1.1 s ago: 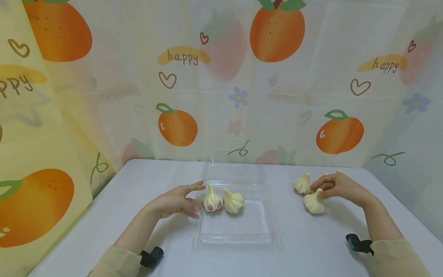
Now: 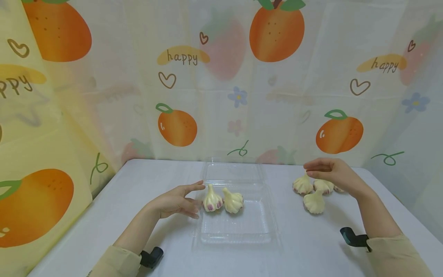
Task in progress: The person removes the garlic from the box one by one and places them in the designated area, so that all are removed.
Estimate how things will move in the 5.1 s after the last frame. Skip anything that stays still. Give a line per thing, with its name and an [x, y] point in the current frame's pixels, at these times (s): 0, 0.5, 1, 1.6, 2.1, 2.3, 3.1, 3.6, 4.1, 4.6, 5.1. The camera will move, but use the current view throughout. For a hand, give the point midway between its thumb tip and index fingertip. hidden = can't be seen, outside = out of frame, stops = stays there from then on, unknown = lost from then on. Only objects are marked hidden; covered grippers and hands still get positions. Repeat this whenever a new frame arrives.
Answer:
right hand: [301, 170] [280, 161] [252, 156] [227, 161] [220, 178] [221, 183] [222, 196] [226, 205] [227, 208] [227, 207] [227, 202]

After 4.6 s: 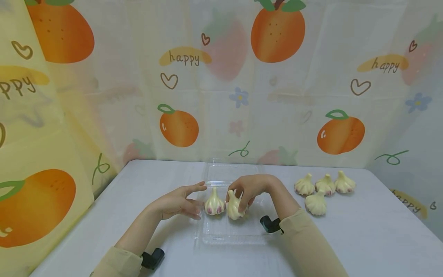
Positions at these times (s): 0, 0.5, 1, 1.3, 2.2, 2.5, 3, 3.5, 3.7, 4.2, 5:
cream garlic bulb: [235, 206] [236, 202] [239, 198] [242, 195] [257, 189] [264, 187] [275, 184] [286, 186] [290, 186] [301, 182] [317, 180]
right hand: [229, 207] [229, 202] [232, 198] [235, 196] [250, 189] [258, 187] [268, 184] [280, 185] [283, 185] [294, 181] [311, 179]

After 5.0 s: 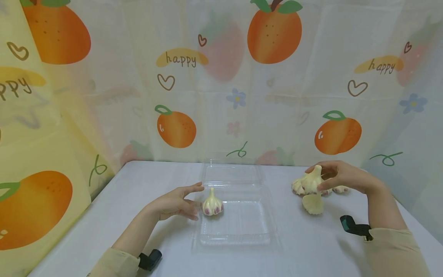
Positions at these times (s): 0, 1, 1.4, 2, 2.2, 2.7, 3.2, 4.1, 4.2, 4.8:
cream garlic bulb: [313, 182] [330, 183] [335, 186] [338, 194] [337, 197] [337, 200] stops
right hand: [307, 180] [324, 182] [329, 184] [331, 191] [330, 194] [329, 198] [326, 199] [330, 197] stops

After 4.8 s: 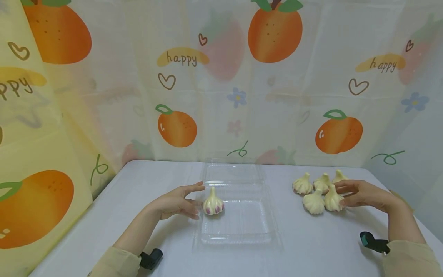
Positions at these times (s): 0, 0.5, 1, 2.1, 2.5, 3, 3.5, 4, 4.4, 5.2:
right hand: [331, 194] [329, 190] [324, 179] [277, 169] [258, 170] [237, 160] [221, 160] [212, 169] [208, 177] [206, 189]

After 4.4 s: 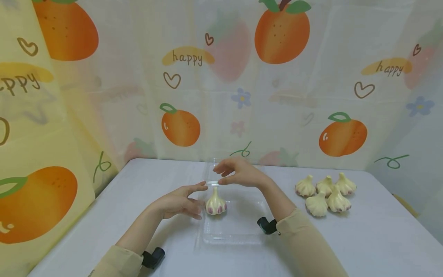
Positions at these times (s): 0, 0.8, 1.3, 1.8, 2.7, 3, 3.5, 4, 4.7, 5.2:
garlic bulb with purple spots: [216, 204] [216, 204] [216, 204] [215, 205] [215, 206] [215, 205] [216, 205] [218, 204] [218, 198] [222, 190]
right hand: [212, 177] [209, 189] [212, 199] [213, 205] [212, 204] [213, 205] [214, 204] [216, 202] [217, 197] [220, 191]

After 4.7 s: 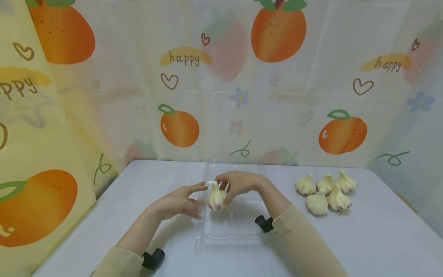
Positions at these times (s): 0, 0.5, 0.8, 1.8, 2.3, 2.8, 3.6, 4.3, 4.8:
garlic bulb with purple spots: [217, 198] [221, 190] [225, 186] [249, 175] [267, 173] [285, 175] [319, 176] [346, 177] [357, 182]
right hand: [216, 198] [219, 191] [223, 186] [247, 176] [263, 173] [282, 175] [316, 177] [341, 178] [354, 182]

